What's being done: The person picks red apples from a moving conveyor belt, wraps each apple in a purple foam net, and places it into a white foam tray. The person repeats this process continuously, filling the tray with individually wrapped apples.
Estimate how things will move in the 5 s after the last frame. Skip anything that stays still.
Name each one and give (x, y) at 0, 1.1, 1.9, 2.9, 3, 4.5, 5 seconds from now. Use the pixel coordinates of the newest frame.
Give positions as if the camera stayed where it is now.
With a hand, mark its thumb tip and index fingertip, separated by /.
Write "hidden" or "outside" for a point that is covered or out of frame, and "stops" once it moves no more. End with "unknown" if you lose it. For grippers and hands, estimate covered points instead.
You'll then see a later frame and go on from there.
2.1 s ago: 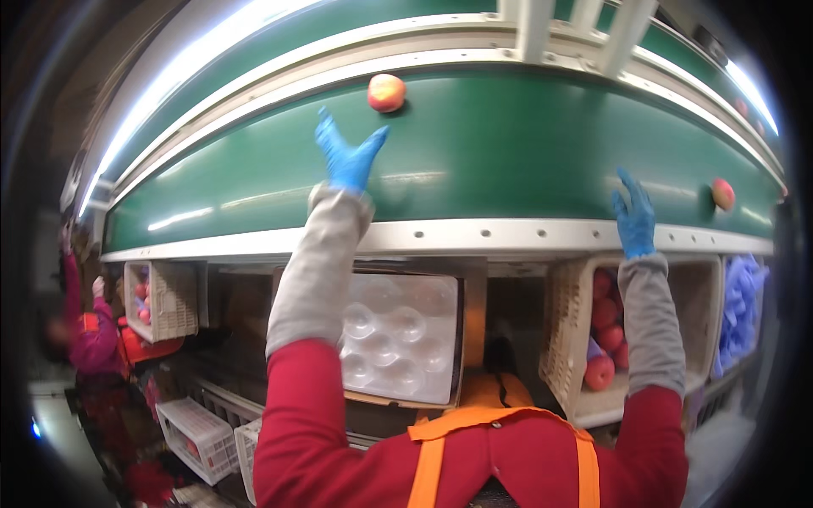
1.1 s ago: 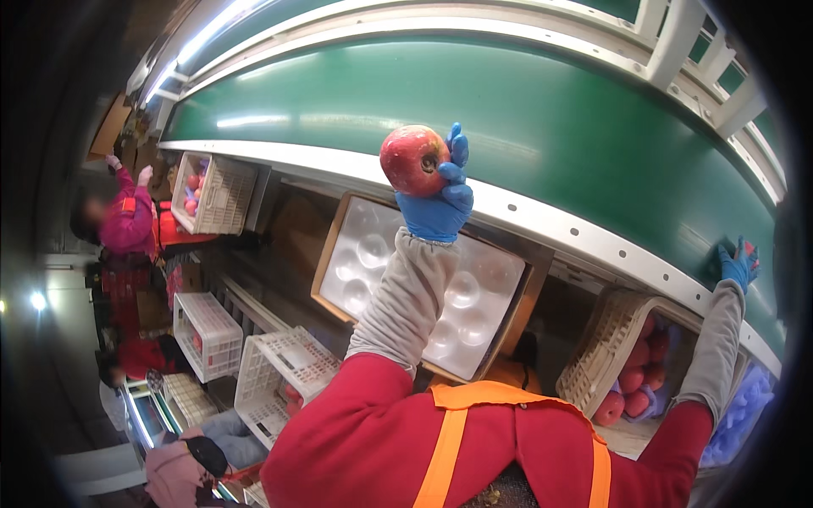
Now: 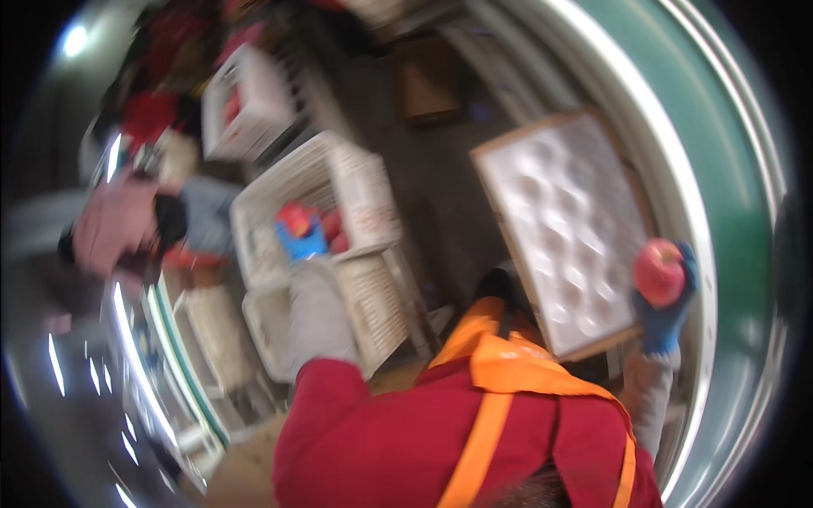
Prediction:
red and yellow apple: (659, 272) (697, 350) (620, 440) (619, 433) stops
purple foam net: hidden hidden hidden (644, 467) (644, 466) (663, 429) (687, 396)
left hand: (295, 217)/(294, 214) (532, 216)/(535, 171) (640, 413)/(666, 408) (652, 461)/(652, 458) (651, 460)/(651, 457) (666, 419)/(679, 424) (692, 370)/(698, 362)
right hand: (640, 286)/(683, 254) (642, 374)/(639, 289) (622, 419)/(618, 421) (649, 465)/(650, 461) (648, 467)/(650, 463) (675, 433)/(679, 415) (694, 407)/(700, 403)

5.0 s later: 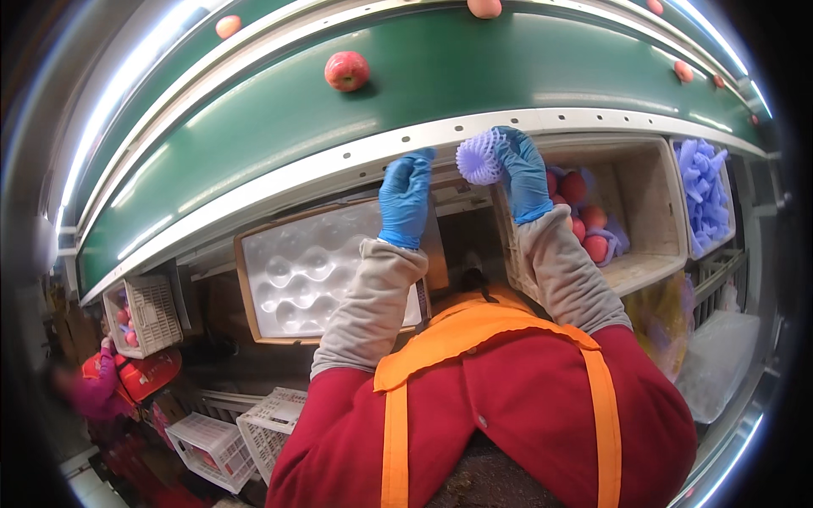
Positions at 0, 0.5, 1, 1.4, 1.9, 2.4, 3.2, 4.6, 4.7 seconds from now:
red apple: (484, 5) (484, 5) (365, 18) (358, 28) (342, 181) (300, 272) (303, 268) (252, 257) (254, 251)
purple foam net: (481, 157) (389, 163) (307, 239) (301, 265) (272, 211) (350, 232) (312, 245) (266, 254) (267, 250)
left hand: (433, 167)/(430, 155) (377, 163)/(377, 147) (311, 246)/(297, 233) (305, 270)/(291, 260) (338, 234)/(281, 203) (303, 285)/(315, 238) (336, 263)/(287, 253) (268, 259)/(238, 242) (268, 257)/(238, 240)
right hand: (498, 143)/(498, 130) (406, 186)/(403, 170) (341, 53)/(330, 19) (350, 21)/(355, 15) (337, 145)/(332, 175) (335, 214)/(326, 231) (322, 260)/(326, 245) (384, 198)/(379, 191) (434, 156)/(426, 148)

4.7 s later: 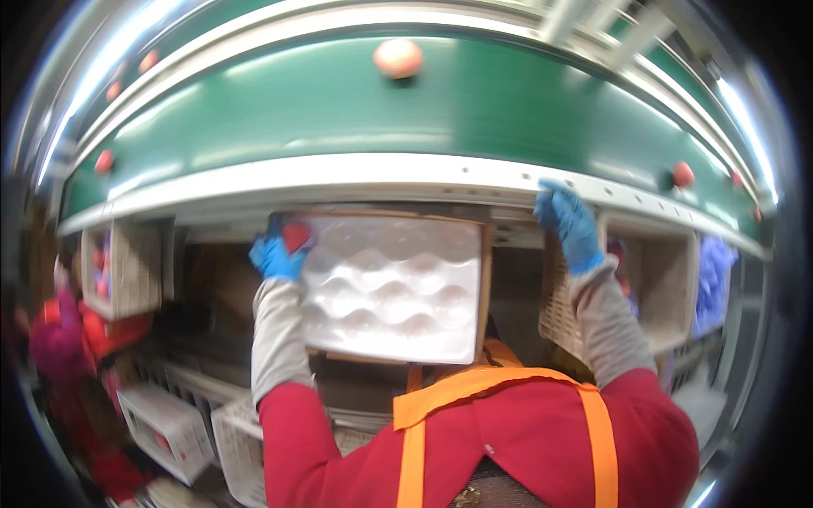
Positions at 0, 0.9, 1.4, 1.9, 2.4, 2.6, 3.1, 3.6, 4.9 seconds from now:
red apple: (683, 175) (663, 204) (586, 280) (586, 280) (586, 280) (586, 280) (586, 280) hidden hidden
purple foam net: hidden hidden hidden hidden (654, 254) (650, 263) (634, 263) (624, 266) (471, 208)
red apple: hidden hidden hidden (742, 173) (742, 173) (742, 173) hidden hidden (546, 56)
left hand: (308, 248)/(276, 219) (570, 250)/(575, 203) (625, 273)/(646, 249) (623, 272)/(635, 249) (653, 268)/(652, 263) (642, 266)/(643, 265) (631, 267)/(631, 263) (610, 244)/(617, 248) (472, 212)/(459, 191)
right hand: (555, 198)/(544, 186) (673, 194)/(643, 184) (601, 267)/(601, 266) (613, 286)/(617, 288) (653, 259)/(651, 252) (652, 267)/(650, 256) (641, 270)/(639, 262) (640, 268)/(632, 257) (542, 58)/(561, 52)

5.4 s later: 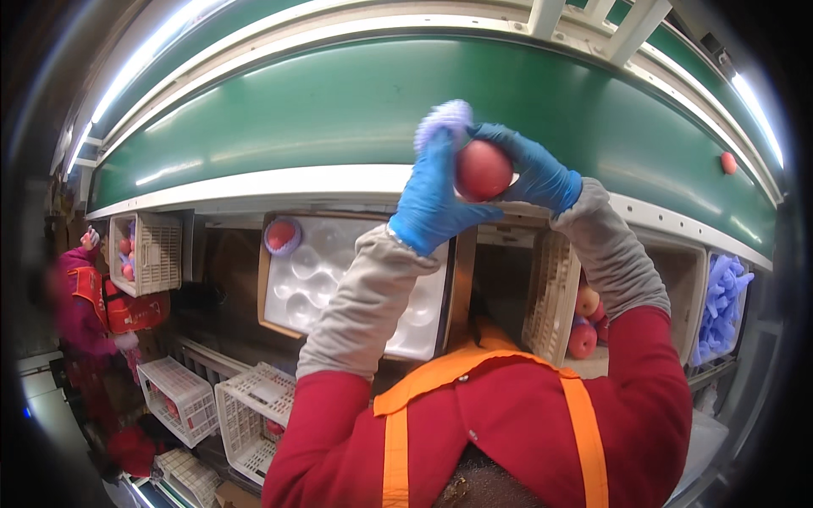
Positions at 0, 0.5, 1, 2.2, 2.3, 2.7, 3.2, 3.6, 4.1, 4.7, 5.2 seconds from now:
purple foam net: (443, 126) (450, 271) (416, 246) (407, 244) (408, 246) (387, 257) (339, 235) (328, 251) stops
red apple: (483, 170) (393, 301) (396, 278) (405, 277) (406, 278) (365, 268) (326, 231) (321, 236) stops
red apple: (728, 163) (728, 163) (728, 163) (728, 163) (728, 163) (728, 163) (521, 61) (507, 60) (574, 322) (574, 321) (568, 316)
left hand: (492, 206)/(463, 128) (362, 283)/(403, 250) (425, 272)/(383, 238) (429, 302)/(378, 235) (429, 301)/(377, 237) (384, 280)/(351, 234) (333, 251)/(318, 211) (355, 268)/(327, 240) (574, 318)/(571, 285) (576, 324)/(587, 302) (628, 315)/(629, 310)
right hand: (487, 194)/(476, 128) (450, 246)/(422, 250) (422, 274)/(439, 283) (429, 238)/(408, 245) (426, 238)/(405, 248) (405, 246)/(397, 251) (508, 84)/(528, 52) (520, 51)/(501, 56) (546, 327)/(588, 297) (623, 325)/(626, 320) (628, 316)/(628, 310)

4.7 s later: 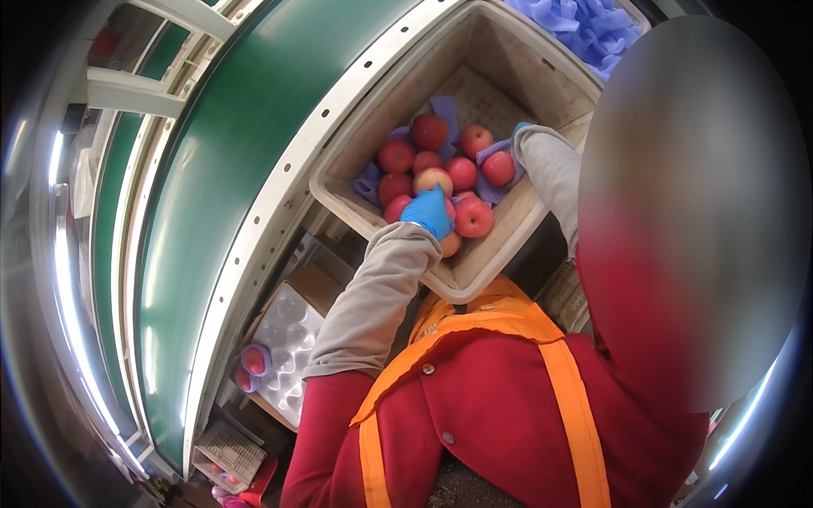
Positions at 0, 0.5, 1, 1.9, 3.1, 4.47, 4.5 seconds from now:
purple foam net: hidden (451, 158) (430, 199) (326, 171) (348, 187) (327, 221) (320, 220)
red apple: (429, 131) (429, 131) (429, 131) (430, 131) (395, 211) (346, 249) (336, 249)
left hand: (448, 212)/(438, 184) (456, 162)/(456, 154) (394, 191)/(405, 182) (356, 190)/(317, 165) (418, 225)/(365, 173) (354, 250)/(324, 235) (351, 246)/(320, 234)
right hand: (519, 139)/(519, 131) (461, 159)/(454, 155) (449, 169)/(431, 169) (423, 132)/(433, 99) (387, 207)/(382, 182) (349, 208)/(355, 206) (349, 219)/(353, 216)

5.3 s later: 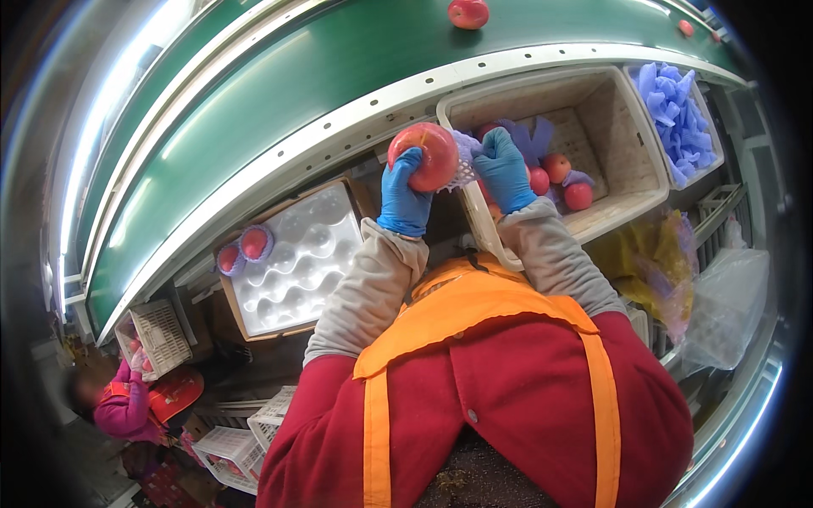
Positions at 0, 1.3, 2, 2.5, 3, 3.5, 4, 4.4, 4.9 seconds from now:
purple foam net: (464, 156) (338, 234) (389, 171) (375, 155) (374, 177) (375, 168) (366, 179) (369, 191) (367, 193)
red apple: (423, 156) (330, 257) (375, 191) (384, 184) (389, 204) (386, 194) (364, 204) (367, 214) (371, 219)
red apple: (467, 13) (346, 61) (498, 140) (484, 147) stops
left hand: (416, 155)/(415, 139) (329, 257)/(317, 232) (351, 184)/(374, 161) (358, 191)/(373, 174) (371, 208)/(353, 176) (415, 212)/(347, 181) (356, 207)/(349, 184) (341, 204)/(360, 185) (358, 212)/(366, 195)
right hand: (472, 151)/(481, 151) (355, 45)/(358, 42) (494, 131)/(511, 118) (393, 171)/(387, 149) (397, 181)/(387, 169) (414, 165)/(398, 166) (395, 185)/(390, 176) (389, 198)/(385, 178) (391, 199)/(388, 183)

